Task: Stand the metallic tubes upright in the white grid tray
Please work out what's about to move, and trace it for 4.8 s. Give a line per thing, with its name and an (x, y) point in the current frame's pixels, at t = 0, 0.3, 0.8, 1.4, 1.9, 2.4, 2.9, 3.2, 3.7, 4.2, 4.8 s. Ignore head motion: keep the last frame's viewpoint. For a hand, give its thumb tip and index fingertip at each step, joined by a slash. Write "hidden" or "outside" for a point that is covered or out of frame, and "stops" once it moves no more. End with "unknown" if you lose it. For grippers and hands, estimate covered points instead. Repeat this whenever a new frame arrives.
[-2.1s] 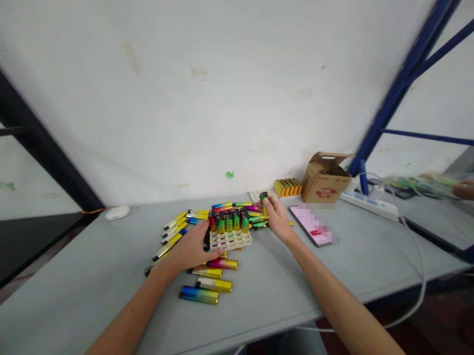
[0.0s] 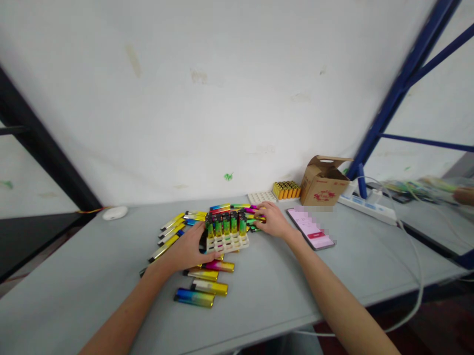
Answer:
green-gold metallic tube: (260, 218) (260, 218) (256, 218) (255, 216) (254, 210) (263, 206) (267, 209) (267, 211) (266, 212) (260, 211) (264, 209)
right hand: (255, 222)/(252, 219) (254, 223)/(255, 222) (254, 222)/(254, 220) (252, 222)/(250, 219) (254, 210)/(254, 210) (256, 203)/(255, 204) (267, 196)/(266, 212) (266, 199)/(268, 214) (265, 200)/(267, 216) (259, 202)/(256, 210) (253, 206)/(261, 214)

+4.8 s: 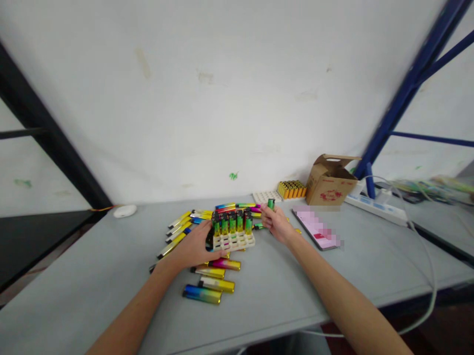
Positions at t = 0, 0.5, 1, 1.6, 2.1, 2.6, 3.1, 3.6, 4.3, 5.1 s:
right hand: (260, 205)/(267, 213) (264, 204)/(272, 212) (268, 208)/(272, 211) (268, 209)/(272, 212) (270, 207)/(276, 214) (271, 204)/(272, 207) (270, 211)/(275, 213) (267, 207)/(270, 208) (264, 209)/(268, 211) (270, 201)/(273, 214)

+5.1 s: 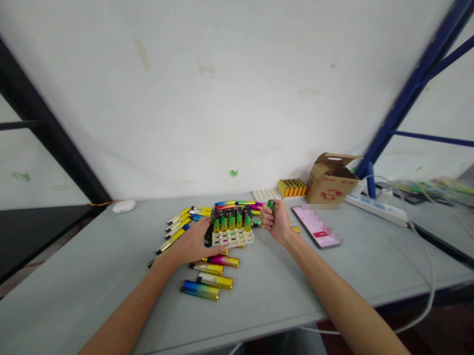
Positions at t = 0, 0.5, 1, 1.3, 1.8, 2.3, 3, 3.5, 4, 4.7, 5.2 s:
green-gold metallic tube: (271, 209) (269, 208) (257, 208) (246, 221) stops
right hand: (270, 198)/(272, 212) (269, 197)/(269, 211) (259, 204)/(253, 202) (245, 222)/(242, 215) (244, 225)/(239, 218) (243, 222)/(239, 214) (259, 215)/(253, 210) (248, 249)/(244, 215) (241, 246)/(237, 216) (246, 236)/(245, 211) (254, 215)/(251, 210)

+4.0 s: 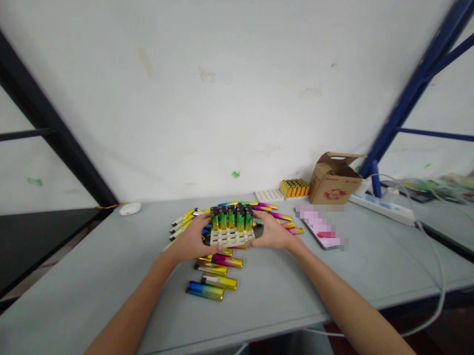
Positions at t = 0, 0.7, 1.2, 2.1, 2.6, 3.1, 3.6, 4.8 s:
green-gold metallic tube: hidden hidden (260, 214) (270, 202) (272, 209) (273, 209) (266, 211) (269, 208)
right hand: (245, 246)/(240, 216) (249, 236)/(247, 211) (257, 215)/(254, 211) (265, 199)/(264, 198) (270, 193)/(268, 204) (272, 197)/(277, 214) (265, 202)/(268, 214) (271, 194)/(261, 200)

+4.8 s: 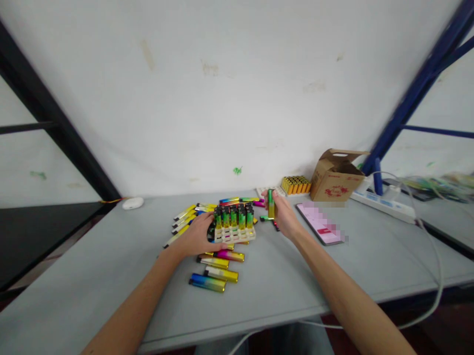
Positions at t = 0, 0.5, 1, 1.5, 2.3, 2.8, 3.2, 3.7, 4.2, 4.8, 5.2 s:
green-gold metallic tube: (271, 204) (240, 218) (240, 219) stops
green-gold metallic tube: hidden hidden hidden hidden hidden (249, 200) (247, 200) (256, 196) (266, 203) (276, 204) (272, 206)
right hand: (273, 190)/(263, 197) (236, 219)/(234, 212) (235, 223)/(232, 216) (245, 216)/(241, 207) (254, 236)/(248, 209) (260, 205)/(255, 202) (250, 203)/(244, 199) (255, 199)/(252, 193) (262, 201)/(259, 202) (275, 191)/(277, 208) (272, 195)/(272, 210)

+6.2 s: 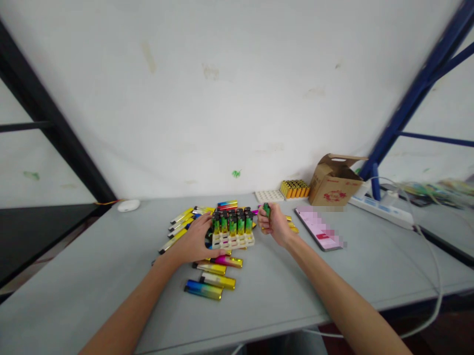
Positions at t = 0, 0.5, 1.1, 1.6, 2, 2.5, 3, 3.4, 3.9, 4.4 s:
white grid tray: (233, 238) (233, 238) (233, 238) (231, 239) (231, 240) (231, 239) (233, 238) (232, 238) (235, 238) (257, 251)
green-gold metallic tube: (267, 212) (267, 212) (270, 208) (228, 224) (230, 225) stops
left hand: (224, 253)/(219, 222) (223, 253)/(220, 221) (224, 253)/(220, 221) (224, 252)/(221, 221) (224, 253)/(222, 224) (224, 252)/(222, 223) (224, 252)/(221, 221) (223, 251)/(223, 219) (225, 252)/(224, 220) (247, 269)/(243, 228)
right hand: (264, 206)/(265, 215) (264, 205)/(264, 215) (268, 197)/(265, 201) (226, 227)/(224, 219) (227, 229)/(225, 222) (231, 224)/(228, 210) (271, 208)/(265, 205) (257, 238)/(249, 213) (249, 254)/(246, 218) (271, 264)/(265, 227)

